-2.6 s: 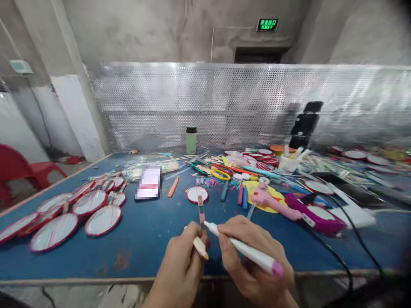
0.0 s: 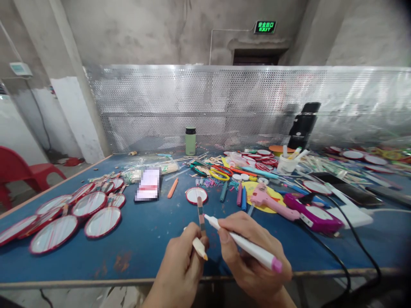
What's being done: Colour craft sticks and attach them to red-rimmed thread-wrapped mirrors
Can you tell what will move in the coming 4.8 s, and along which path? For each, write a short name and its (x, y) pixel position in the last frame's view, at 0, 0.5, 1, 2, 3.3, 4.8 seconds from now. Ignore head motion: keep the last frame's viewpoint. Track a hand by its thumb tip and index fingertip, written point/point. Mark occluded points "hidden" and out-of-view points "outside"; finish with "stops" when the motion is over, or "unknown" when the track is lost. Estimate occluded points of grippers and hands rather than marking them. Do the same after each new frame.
right hand: (223, 229)/(219, 229) (221, 234)/(217, 233) (223, 236)/(218, 237) stops

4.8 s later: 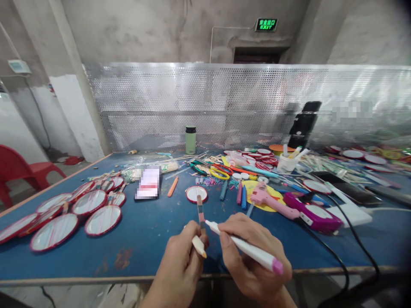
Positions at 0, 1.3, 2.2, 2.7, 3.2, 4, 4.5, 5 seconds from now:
white marker with pink end: (245, 246) (238, 247) (237, 242) (238, 243) (239, 243) (235, 247) (235, 247) (240, 246)

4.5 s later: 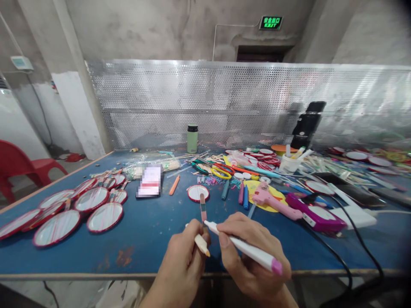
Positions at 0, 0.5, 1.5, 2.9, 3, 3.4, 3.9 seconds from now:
white marker with pink end: (243, 247) (249, 247) (249, 238) (240, 196) (233, 196) stops
blue marker: (246, 197) (246, 197) (246, 197) hidden hidden (259, 195) (249, 194)
right hand: (225, 233)/(221, 236) (226, 231)/(223, 233) (229, 223)/(222, 219) (246, 194)/(248, 201) (243, 194)/(244, 200) (251, 194)/(251, 196) (259, 190)/(248, 187)

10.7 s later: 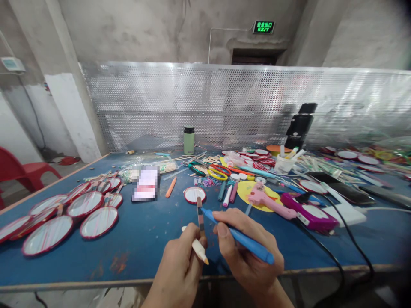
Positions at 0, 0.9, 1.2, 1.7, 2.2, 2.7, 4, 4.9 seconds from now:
blue marker: (238, 236) (238, 236) (245, 240) (239, 245) (238, 245) (242, 246) (241, 246) (242, 249)
right hand: (223, 225)/(216, 219) (223, 225)/(216, 219) (228, 228)/(223, 222) (223, 231)/(215, 228) (222, 232)/(215, 229) (226, 232)/(218, 229) stops

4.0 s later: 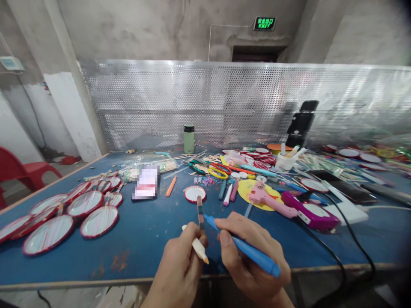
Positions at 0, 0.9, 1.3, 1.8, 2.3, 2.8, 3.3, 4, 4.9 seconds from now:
blue marker: (242, 246) (243, 248) (237, 247) (262, 240) (246, 176) (243, 201) (246, 198) stops
right hand: (227, 230)/(219, 227) (226, 233)/(219, 229) (222, 232)/(214, 228) (238, 225)/(234, 214) (248, 185)/(242, 185) (234, 192)/(237, 187) (244, 186)/(239, 188) (243, 187)/(234, 185) (196, 240)/(200, 246)

